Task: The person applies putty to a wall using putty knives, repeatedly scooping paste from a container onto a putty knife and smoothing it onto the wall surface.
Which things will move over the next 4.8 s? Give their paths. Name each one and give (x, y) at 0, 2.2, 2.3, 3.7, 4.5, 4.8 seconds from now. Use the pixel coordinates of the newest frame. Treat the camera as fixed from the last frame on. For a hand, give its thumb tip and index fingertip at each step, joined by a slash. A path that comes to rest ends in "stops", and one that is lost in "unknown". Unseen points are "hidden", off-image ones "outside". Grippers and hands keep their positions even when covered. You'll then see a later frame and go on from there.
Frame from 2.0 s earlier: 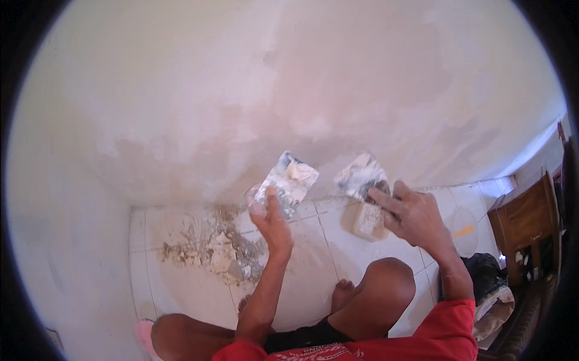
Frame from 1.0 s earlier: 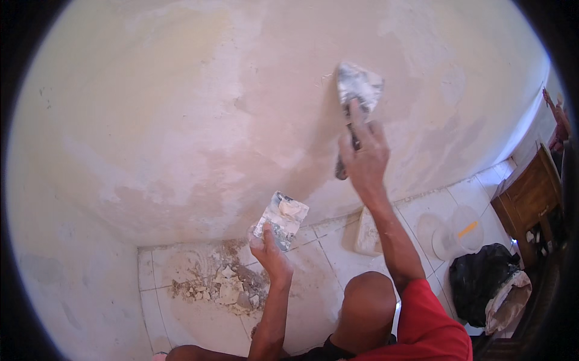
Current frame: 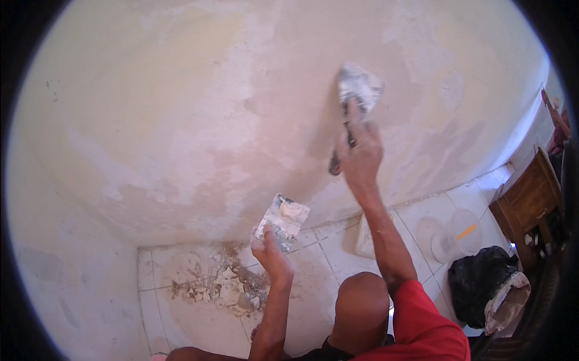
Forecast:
wide putty knife with dark handle: (354, 107) (361, 173) (369, 169) (350, 156) (350, 139) (313, 158)
rectangular metal scraper blade with putty: (282, 222) (266, 221) (265, 220) (254, 216) (258, 222) (255, 221)
left hand: (270, 226)/(266, 219) (252, 227)/(249, 220) (252, 227)/(249, 221) (241, 224)/(235, 219) stops
right hand: (343, 133)/(354, 101) (361, 191)/(365, 167) (366, 184)/(373, 159) (354, 193)/(348, 166) (334, 164)/(349, 135) (311, 183)/(316, 154)

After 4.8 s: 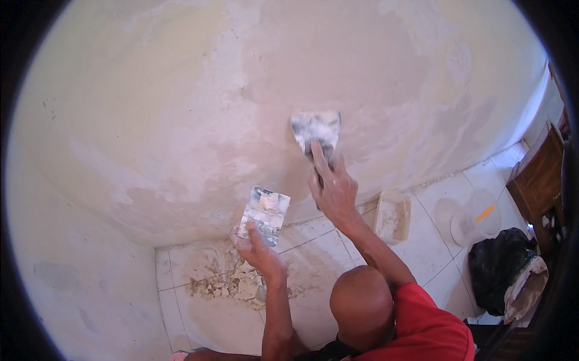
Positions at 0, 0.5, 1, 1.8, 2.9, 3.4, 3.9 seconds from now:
wide putty knife with dark handle: (318, 146) (327, 127) (371, 123) (376, 102) (366, 135) (338, 171) (323, 159)
right hand: (320, 172)/(322, 141) (323, 159)/(330, 125) (364, 150)/(374, 115) (363, 123)/(380, 94) (355, 154)/(370, 122) (337, 189)/(342, 160) (324, 182)/(332, 150)

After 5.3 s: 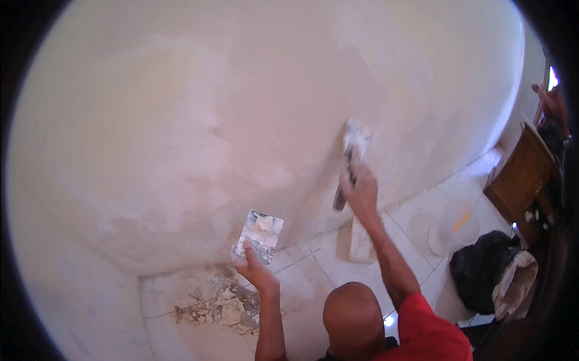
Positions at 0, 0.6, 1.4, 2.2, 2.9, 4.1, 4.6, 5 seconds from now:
wide putty knife with dark handle: (353, 154) (307, 66) (338, 53) (294, 76) (321, 149) (343, 281) (356, 180) (365, 59)
rectangular metal scraper blade with putty: (260, 236) (264, 232) (266, 230) (267, 230) (263, 230) (97, 243) (133, 241) (96, 214)
left hand: (244, 243)/(240, 238) (251, 239)/(250, 237) (253, 238)/(252, 234) (253, 238)/(253, 234) (246, 240)/(243, 234) (70, 263)/(73, 257) (101, 241)/(116, 246) (66, 200)/(84, 217)
right hand: (345, 177)/(356, 149) (353, 85)/(318, 68) (335, 80)/(339, 48) (300, 110)/(292, 71) (334, 173)/(326, 146) (376, 311)/(340, 279) (393, 179)/(362, 206) (382, 58)/(364, 65)

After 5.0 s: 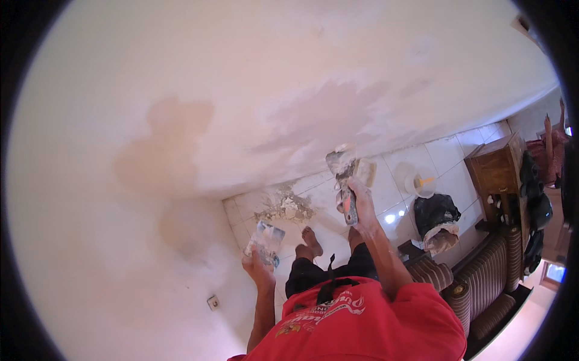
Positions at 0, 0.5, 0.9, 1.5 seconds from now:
wide putty knife with dark handle: (344, 177) (354, 138) (332, 116) (355, 142)
rectangular metal scraper blade with putty: (264, 243) (264, 247) (258, 253) (252, 253)
left hand: (255, 246)/(256, 243) (252, 253)/(249, 249) (248, 254)/(245, 251) (242, 255)/(240, 251)
right hand: (351, 180)/(342, 182) (357, 140)/(346, 143) (322, 119)/(326, 112) (357, 140)/(351, 137)

